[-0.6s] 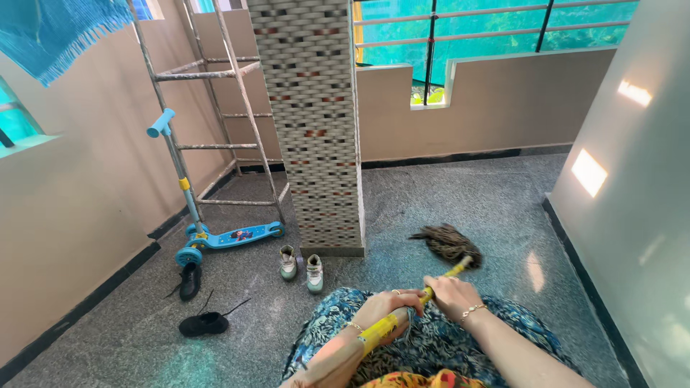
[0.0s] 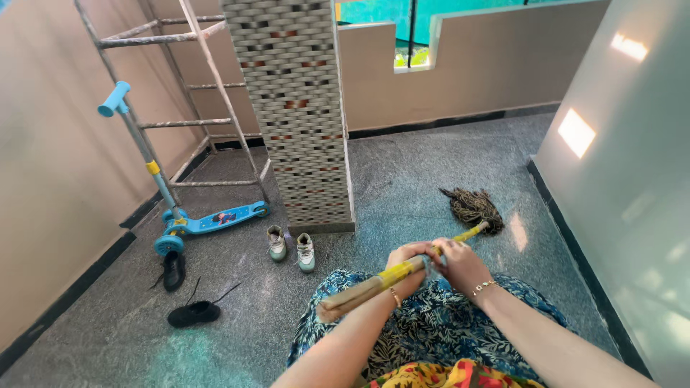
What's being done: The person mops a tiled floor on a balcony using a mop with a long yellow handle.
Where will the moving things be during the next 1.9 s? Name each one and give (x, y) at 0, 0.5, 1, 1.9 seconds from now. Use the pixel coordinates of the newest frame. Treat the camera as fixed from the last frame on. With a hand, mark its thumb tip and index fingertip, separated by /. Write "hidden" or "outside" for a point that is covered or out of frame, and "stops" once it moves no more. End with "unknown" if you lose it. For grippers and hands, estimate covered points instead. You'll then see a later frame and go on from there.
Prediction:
mop with yellow handle: (447, 244) (440, 253) (460, 253) (466, 241)
left hand: (425, 265)/(438, 259) (477, 268)/(490, 257) (486, 302)/(492, 279) (486, 308)/(493, 279)
right hand: (432, 268)/(433, 247) (442, 263)/(439, 252) (462, 284)/(459, 273) (451, 281)/(454, 263)

